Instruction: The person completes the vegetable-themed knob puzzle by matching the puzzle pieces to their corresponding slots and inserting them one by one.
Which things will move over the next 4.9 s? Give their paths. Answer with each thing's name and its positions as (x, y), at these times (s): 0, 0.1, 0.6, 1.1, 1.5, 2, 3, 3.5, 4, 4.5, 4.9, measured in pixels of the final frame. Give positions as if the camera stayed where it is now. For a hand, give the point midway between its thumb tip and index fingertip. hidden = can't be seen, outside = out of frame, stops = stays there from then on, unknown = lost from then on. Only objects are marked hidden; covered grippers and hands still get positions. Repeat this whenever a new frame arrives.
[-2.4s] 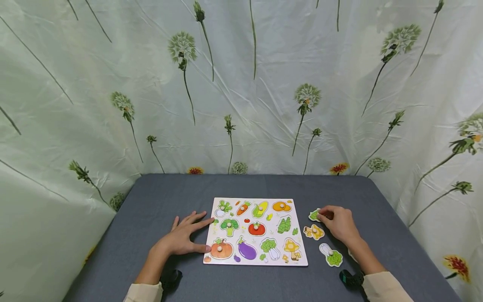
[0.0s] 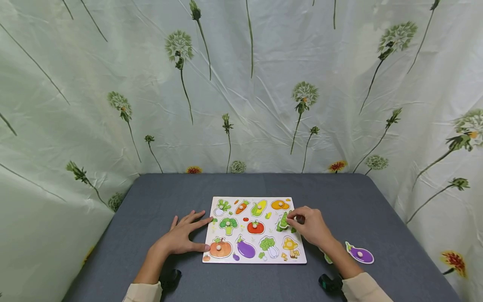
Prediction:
right hand: (285, 222) (285, 223) (281, 225) (281, 225) (281, 225) (281, 225) (305, 224) (333, 234) (350, 249) (351, 257) (357, 258)

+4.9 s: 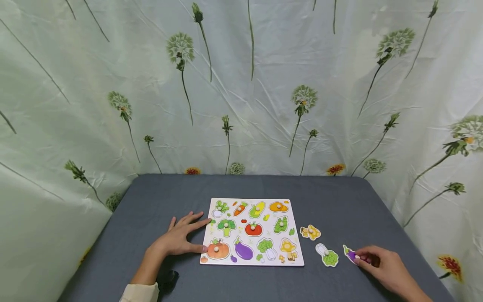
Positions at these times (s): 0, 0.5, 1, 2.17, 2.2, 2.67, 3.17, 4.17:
purple eggplant puzzle piece: (355, 257) (348, 249) (324, 235) (286, 230) (285, 230) (273, 229) (260, 234) (245, 246)
right hand: (354, 261) (348, 252) (323, 239) (284, 232) (283, 232) (270, 233) (258, 236) (241, 248)

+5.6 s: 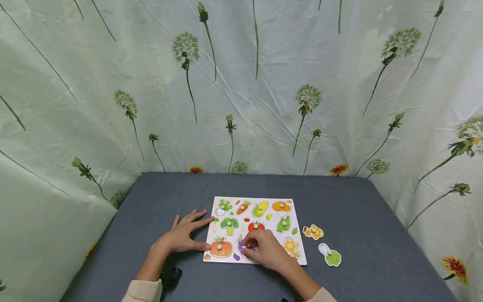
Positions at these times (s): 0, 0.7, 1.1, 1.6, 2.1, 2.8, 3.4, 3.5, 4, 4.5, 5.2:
green and white cabbage puzzle piece: (330, 255) (330, 255) (330, 255) (330, 255) (330, 255) (330, 255) (330, 255) (330, 255) (329, 255) (329, 252) (327, 244)
right hand: (239, 252) (240, 252) (246, 248) (261, 240) (278, 236) (304, 238) (320, 247) (322, 251) (326, 256) (327, 253) (326, 247)

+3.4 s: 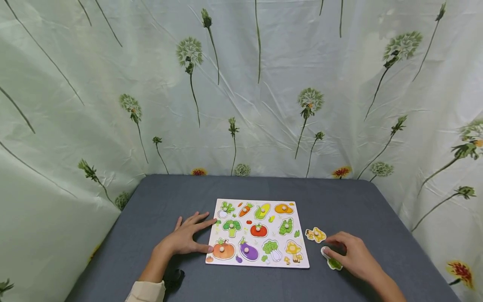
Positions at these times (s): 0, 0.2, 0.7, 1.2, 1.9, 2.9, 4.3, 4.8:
green and white cabbage puzzle piece: (332, 258) (332, 258) (331, 257) (332, 255) (330, 247) (311, 235) (276, 246) (271, 249)
right hand: (322, 250) (325, 253) (328, 258) (330, 256) (329, 250) (312, 239) (275, 251) (271, 253)

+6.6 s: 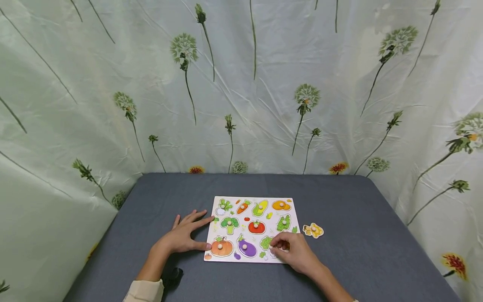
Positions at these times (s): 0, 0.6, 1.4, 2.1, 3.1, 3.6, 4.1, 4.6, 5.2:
yellow mushroom puzzle piece: (313, 230) (313, 230) (313, 230) (312, 230) (317, 227) (308, 230) (295, 241) (291, 244) (291, 246)
right hand: (269, 251) (280, 243) (304, 228) (313, 233) (316, 230) (307, 235) (293, 243) (289, 248) (289, 250)

